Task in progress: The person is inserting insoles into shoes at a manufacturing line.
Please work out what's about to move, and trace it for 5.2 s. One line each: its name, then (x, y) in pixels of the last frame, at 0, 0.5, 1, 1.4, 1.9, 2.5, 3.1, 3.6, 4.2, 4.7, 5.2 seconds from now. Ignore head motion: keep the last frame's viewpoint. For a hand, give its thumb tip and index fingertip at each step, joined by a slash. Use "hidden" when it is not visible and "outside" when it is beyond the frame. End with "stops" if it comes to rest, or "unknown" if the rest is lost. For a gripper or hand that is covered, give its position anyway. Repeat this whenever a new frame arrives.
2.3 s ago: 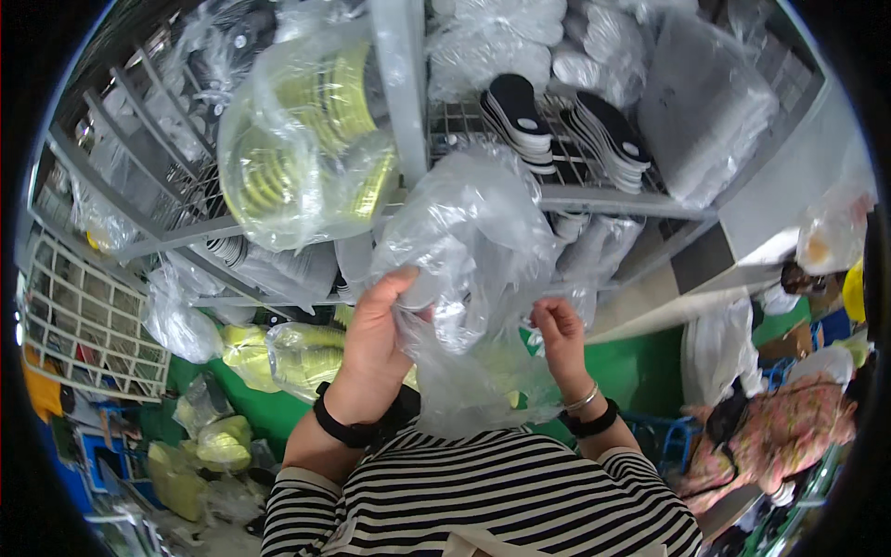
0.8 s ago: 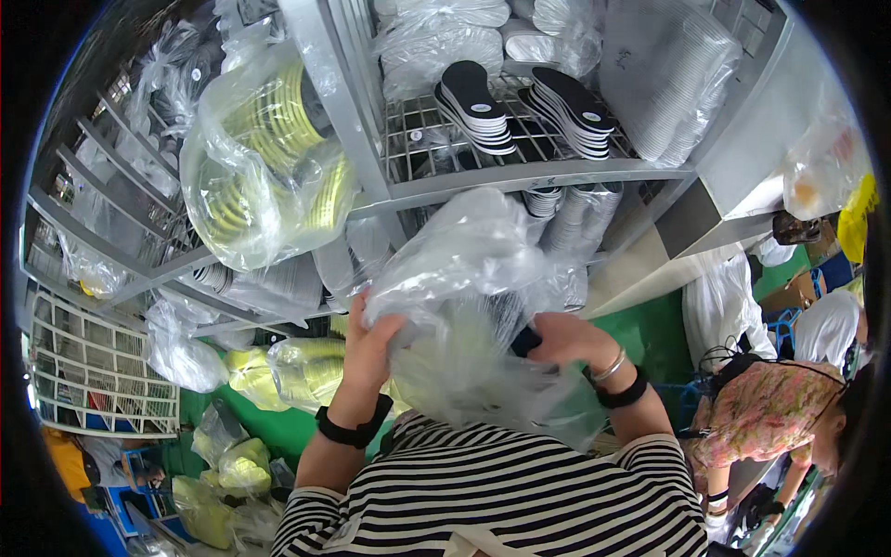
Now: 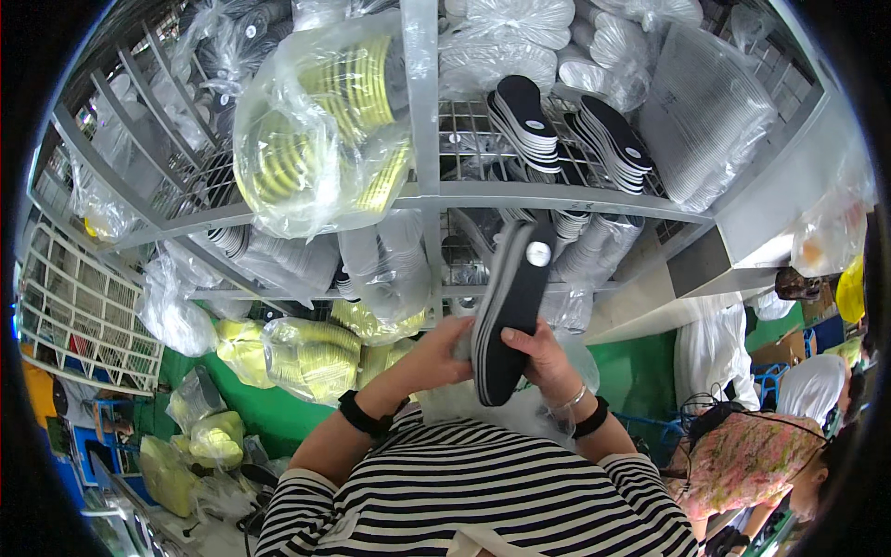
clear plastic bag: (522, 390) (493, 386) (470, 391) (481, 376) (434, 333) (442, 326) (427, 334) (391, 362) (446, 338) (427, 354) (427, 354)
small bundle of black insoles: (512, 309) (524, 310) (478, 315) (579, 157) (629, 128) stops
small bundle of black insoles: hidden hidden (432, 373) (430, 347) (411, 314) (447, 301) (446, 311) (451, 317) (635, 175) (395, 305) (579, 144)
left hand: (479, 369)/(490, 322) (449, 369)/(458, 319) (391, 357)/(408, 316) (393, 335)/(412, 308) (386, 316)/(383, 293) (430, 308)/(416, 278) (408, 325)/(390, 283) (358, 280)/(374, 275) (412, 363)/(402, 354) (387, 314)/(412, 307) (434, 344)/(449, 328)
right hand: (504, 333)/(498, 309) (508, 322)/(508, 303) (539, 348)/(554, 299) (650, 234)/(656, 184) (664, 136)/(664, 155) (516, 274)/(503, 267) (465, 333)/(451, 294) (452, 343)/(445, 300) (687, 210)/(677, 179) (472, 333)/(449, 301) (565, 243)/(593, 165)

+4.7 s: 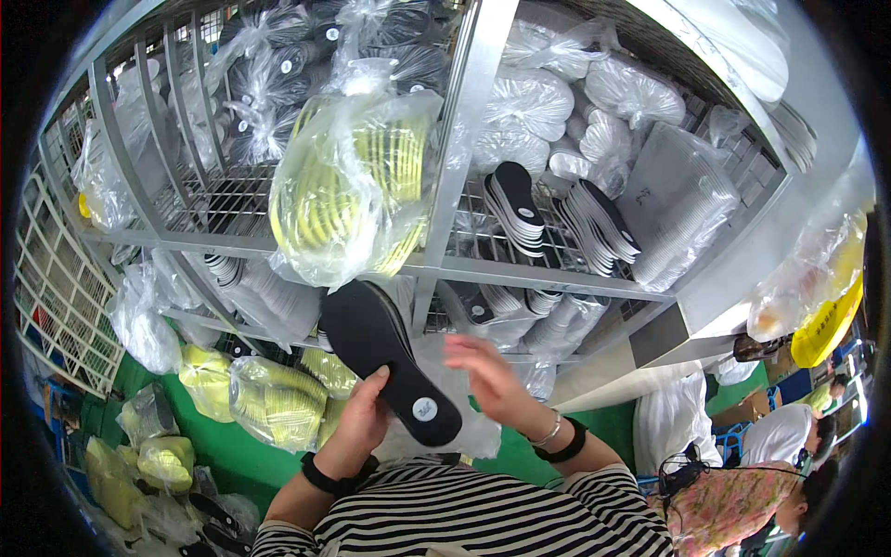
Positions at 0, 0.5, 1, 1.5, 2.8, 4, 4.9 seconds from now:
clear plastic bag: (452, 404) (452, 404) (452, 404) (452, 404) (289, 463) hidden (80, 453)
small bundle of black insoles: (387, 359) (566, 234) (525, 186) (528, 190) hidden hidden hidden
left hand: (381, 366)/(403, 363) (424, 396)/(435, 385) (385, 403)/(392, 391) (391, 394)/(396, 389) (365, 456)/(340, 400) (97, 487)/(95, 475) (104, 483)/(100, 476)
right hand: (459, 389)/(444, 360) (548, 317)/(576, 253) (508, 198)/(526, 180) (621, 237)/(627, 234) (369, 410)/(361, 408) (113, 481)/(106, 474) (114, 455)/(109, 450)

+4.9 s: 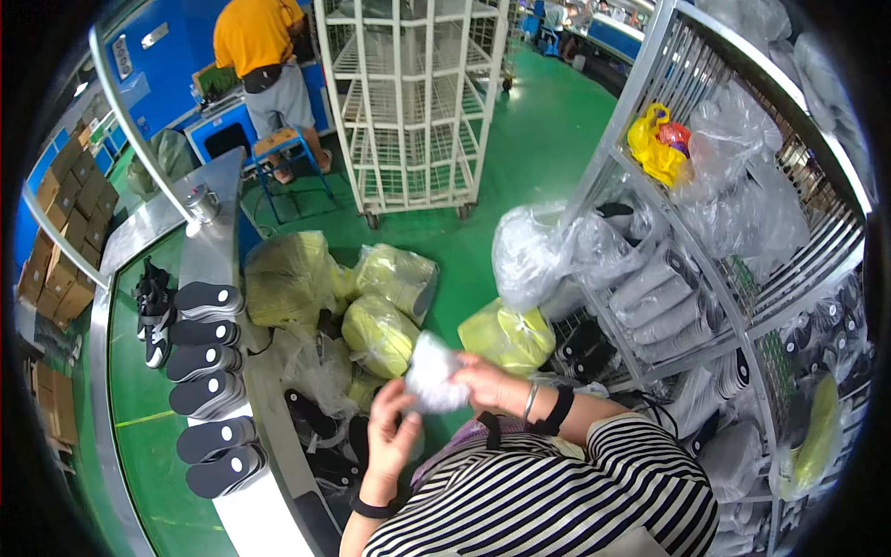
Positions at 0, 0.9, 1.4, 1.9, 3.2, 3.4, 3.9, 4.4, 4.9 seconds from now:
clear plastic bag: (436, 373) (529, 259) hidden hidden hidden hidden hidden hidden hidden
left hand: (419, 418)/(414, 400) (443, 349)/(438, 350) (449, 318)/(445, 321) (458, 322)/(451, 325) outside outside outside outside unknown
right hand: (448, 380)/(432, 359) (536, 255)/(536, 257) (521, 260)/(521, 260) (523, 284)/(525, 288) unknown

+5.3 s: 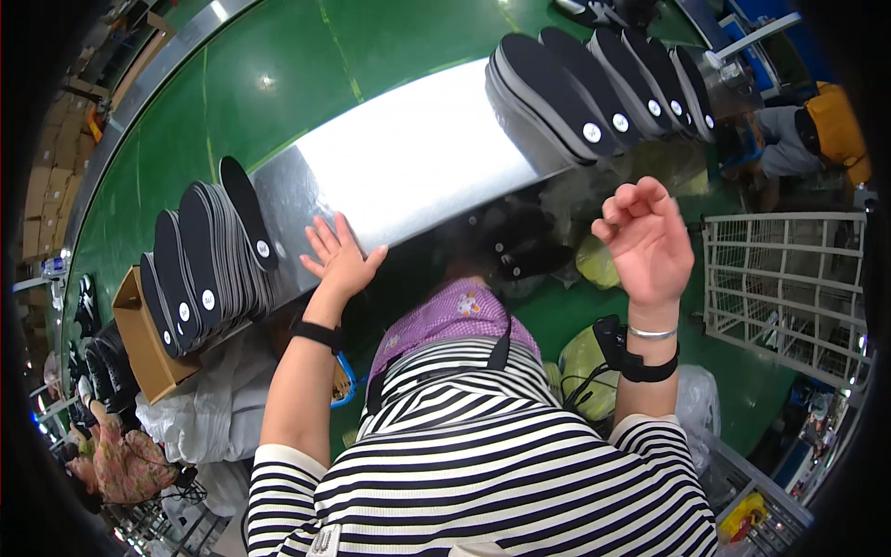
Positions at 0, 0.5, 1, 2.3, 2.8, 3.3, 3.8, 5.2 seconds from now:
black and grey sneaker, left foot: (608, 10) (608, 10) (608, 10) outside (285, 21) (305, 152) (278, 163) (278, 163)
black and grey sneaker, right foot: outside outside outside outside (386, 0) (388, 108) stops
single black insole with grey underside: (248, 212) (248, 212) (248, 212) (248, 212) (248, 212) (248, 212) (276, 184) (203, 246)
left hand: (383, 253)/(335, 214) (394, 217)/(385, 201) unknown
right hand: (683, 210)/(643, 187) (626, 22)/(624, 31) (636, 35)/(641, 33) (599, 7)/(596, 5) (398, 39)/(408, 38) (449, 127)/(450, 120) (457, 138)/(452, 123) (449, 121)/(422, 98)

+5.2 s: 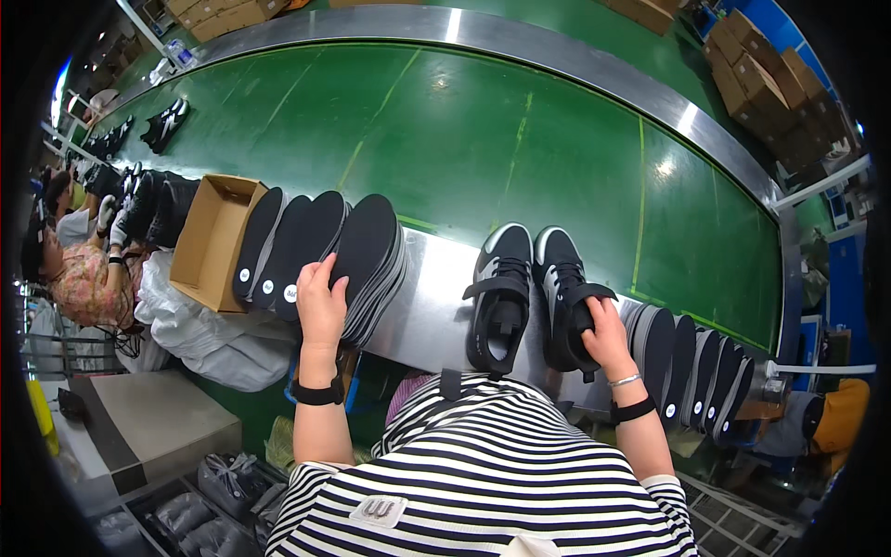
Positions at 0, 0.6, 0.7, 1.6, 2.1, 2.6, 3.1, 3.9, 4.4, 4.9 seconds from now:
black and grey sneaker, left foot: (500, 298) (500, 298) (500, 298) (500, 298) (516, 274) (498, 269) stops
black and grey sneaker, right foot: (565, 298) (565, 298) (565, 298) (563, 302) (558, 305) (558, 321) (555, 321) (559, 306) (588, 309) (556, 324)
single black insole with grey underside: (362, 253) (482, 280) (500, 291) (353, 261) stops
small blue and white sticker: hidden hidden hidden hidden hidden hidden (566, 322) (576, 325) (572, 350) hidden
left hand: (341, 279)/(333, 257) (445, 320)/(446, 294) (460, 329)/(464, 302) (467, 322)/(463, 284) (496, 311)/(513, 257) (562, 317)/(560, 300) (558, 311)/(558, 301) (552, 306)/(555, 298) (566, 351)/(569, 345) (272, 207)/(263, 187)
right hand: (590, 329)/(589, 298) (605, 320)/(606, 297) (580, 324)/(585, 291) (574, 331)/(580, 305) (568, 340)/(571, 311) (572, 326)/(568, 315) (569, 336)/(575, 319) (540, 364)/(547, 363) (580, 363)/(580, 354) (567, 376)/(575, 360)

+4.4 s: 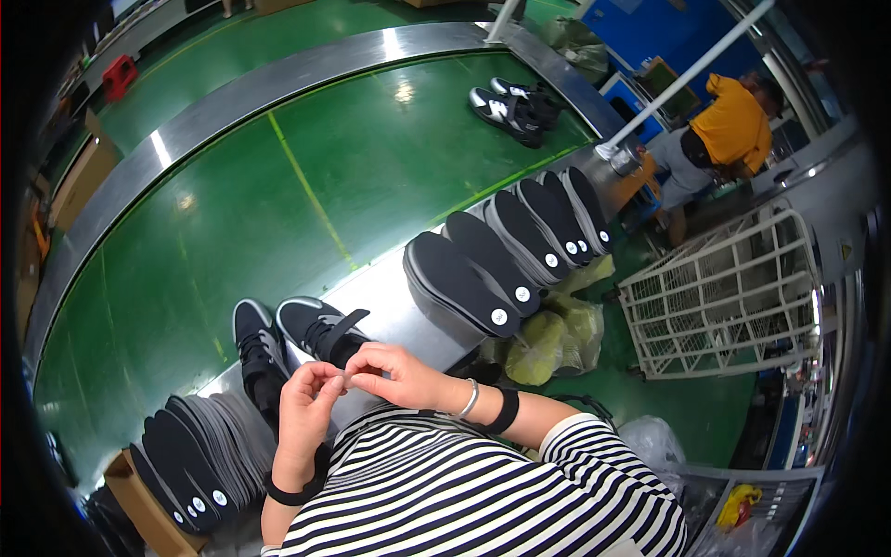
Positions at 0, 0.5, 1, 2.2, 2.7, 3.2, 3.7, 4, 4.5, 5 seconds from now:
black and grey sneaker, right foot: (323, 334) (340, 351) (336, 349) (343, 326) stops
thick stack of black insoles: (588, 209) (588, 209) (588, 209) (584, 217) (587, 154) (452, 259) (429, 303) (435, 280) stops
thin stack of black insoles: (565, 214) (565, 214) (565, 214) (565, 214) (565, 214) (565, 214) (569, 216) (573, 226) (572, 228) (641, 198)
stack of large black insoles: (459, 284) (459, 284) (459, 284) (479, 276) (529, 228) (529, 228) (529, 228) (529, 228) (502, 251) (512, 240)
left hand: (341, 382)/(340, 374) (135, 470)/(121, 463) (124, 467)/(108, 464) (444, 275)/(425, 267) (497, 244)/(438, 245) (454, 273)/(445, 270) (434, 322)/(428, 311) (467, 289)/(427, 280) (479, 274)/(446, 285) (510, 262)/(473, 264)
right hand: (359, 379)/(352, 372) (392, 375)/(382, 359) (381, 384)/(373, 369) (602, 247)/(597, 249) (629, 227)/(609, 213) (522, 300)/(511, 269) (588, 226)/(586, 220) (585, 237)/(581, 232) (574, 242)/(570, 234) (633, 212)/(633, 199)

